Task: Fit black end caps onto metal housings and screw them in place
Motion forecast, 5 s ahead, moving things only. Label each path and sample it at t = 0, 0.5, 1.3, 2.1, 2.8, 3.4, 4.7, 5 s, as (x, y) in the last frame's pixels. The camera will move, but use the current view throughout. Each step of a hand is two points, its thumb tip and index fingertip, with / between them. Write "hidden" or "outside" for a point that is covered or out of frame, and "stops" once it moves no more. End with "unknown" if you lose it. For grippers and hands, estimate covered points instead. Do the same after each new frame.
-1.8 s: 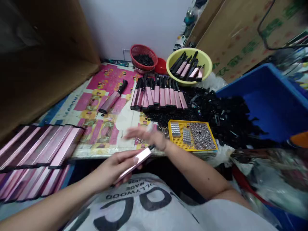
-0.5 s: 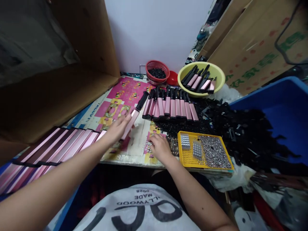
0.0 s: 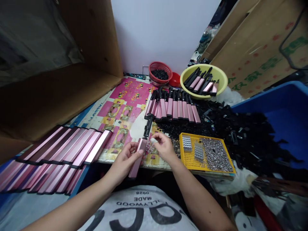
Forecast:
pink metal housing with black insert: (140, 154) (144, 157) (139, 159) (118, 154) (102, 149) stops
pink metal housing with black insert: hidden hidden (150, 107) (150, 103) (135, 153) (141, 152) (116, 140) (114, 143)
left hand: (143, 150)/(142, 146) (145, 158)/(144, 151) (136, 162)/(135, 158) (150, 102)/(149, 107) (137, 153)/(137, 146) (141, 160)/(140, 147) (128, 141)/(123, 130) (171, 111)/(163, 109)
right hand: (152, 141)/(151, 139) (152, 142)/(150, 135) (155, 135)/(148, 136) (159, 146)/(155, 143) (150, 142)/(149, 141) (151, 138)/(154, 135) (168, 142)/(160, 143) (164, 147)/(159, 148)

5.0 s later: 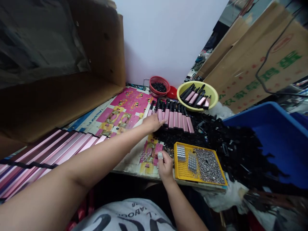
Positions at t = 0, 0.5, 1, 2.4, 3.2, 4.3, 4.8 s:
pink metal housing with black insert: (160, 116) (139, 136) (135, 156) (133, 174) (38, 143) stops
pink metal housing with black insert: hidden hidden hidden (149, 118) (150, 115) (137, 156) (137, 157)
left hand: (168, 120)/(160, 118) (137, 140)/(139, 142) (135, 159)/(138, 156) (135, 172)/(138, 172) (153, 119)/(148, 118) (136, 160)/(138, 156) (138, 162)/(139, 157)
right hand: (160, 155)/(155, 155) (151, 155)/(148, 153) (152, 143)/(151, 142) (159, 144)/(146, 144) (155, 156)/(151, 153) (147, 156)/(146, 152) (150, 144)/(151, 144)

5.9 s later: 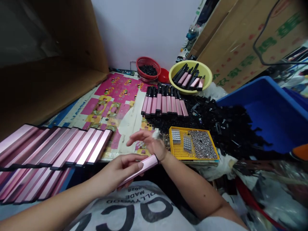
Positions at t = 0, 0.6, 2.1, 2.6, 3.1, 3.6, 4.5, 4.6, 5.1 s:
pink metal housing with black insert: (141, 167) (20, 138) (11, 146) stops
pink metal housing with black insert: hidden hidden (119, 148) (123, 151) (135, 164) (47, 134) (29, 143) stops
pink metal housing with black insert: hidden hidden hidden hidden hidden (140, 103) (134, 103) (126, 113) (117, 150)
left hand: (141, 163)/(144, 157) (39, 140)/(19, 139) (119, 145)/(129, 153) (124, 147)/(130, 159) (137, 171)/(146, 154) (64, 138)/(45, 142) (132, 103)/(135, 110) (125, 114)/(130, 118) (117, 144)/(125, 152)
right hand: (158, 127)/(138, 133) (153, 140)/(148, 143) (139, 132)/(137, 130) (139, 133)/(135, 127) (154, 126)/(139, 131) (152, 137)/(144, 138) (145, 143)/(141, 139) (143, 144)/(138, 140) (139, 141)/(138, 140)

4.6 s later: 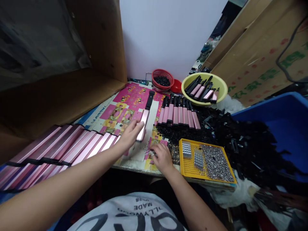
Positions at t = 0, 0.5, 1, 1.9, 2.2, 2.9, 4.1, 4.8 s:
pink metal housing with black insert: (143, 122) (132, 158) (137, 164) (138, 163) (76, 139) (74, 142) stops
pink metal housing with black insert: hidden hidden hidden hidden hidden (169, 110) (140, 159) (147, 155)
left hand: (142, 122)/(145, 126) (131, 151)/(138, 160) (136, 155)/(144, 173) (137, 168)/(138, 161) (89, 138)/(84, 134) (171, 109)/(167, 113) (140, 161)/(142, 154) (146, 164)/(147, 150)
right hand: (154, 153)/(150, 149) (151, 150)/(150, 149) (152, 144)/(151, 138) (170, 136)/(160, 137) (163, 150)/(158, 149) (159, 152)/(157, 150) (156, 141)/(157, 140) (159, 147)/(157, 137)

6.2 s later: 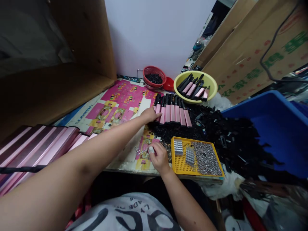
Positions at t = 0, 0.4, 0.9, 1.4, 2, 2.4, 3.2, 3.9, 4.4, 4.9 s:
pink metal housing with black insert: (158, 110) (138, 128) (126, 152) (134, 161) (138, 166) (133, 169) (54, 145) hidden hidden hidden
bunch of pink housings with black inserts: hidden hidden hidden hidden hidden (172, 115) (172, 115) (172, 112) (171, 109) (164, 110)
left hand: (160, 108)/(158, 115) (137, 129)/(141, 134) (122, 150)/(131, 155) (131, 154)/(140, 167) (136, 158)/(141, 182) (132, 180)/(139, 161) (80, 147)/(69, 145) (165, 109)/(158, 110) (164, 112)/(155, 107) (157, 106)/(149, 109)
right hand: (152, 150)/(148, 149) (149, 153)/(145, 150) (145, 151)/(145, 150) (149, 140)/(151, 136) (160, 142)/(154, 137) (196, 130)/(176, 125) (165, 142)/(160, 140) (182, 113)/(182, 113) unknown

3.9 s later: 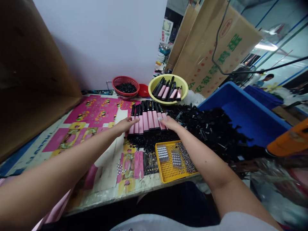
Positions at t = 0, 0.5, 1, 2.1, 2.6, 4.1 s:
bunch of pink housings with black inserts: (148, 120) (147, 118) (140, 120) stops
pink metal housing with black insert: hidden hidden hidden (109, 171) (108, 172) (120, 179)
left hand: (140, 119)/(135, 121) (140, 123)/(132, 118) (133, 118)/(126, 122) (110, 171)/(117, 167) (111, 170)/(117, 168) (116, 193)/(119, 174)

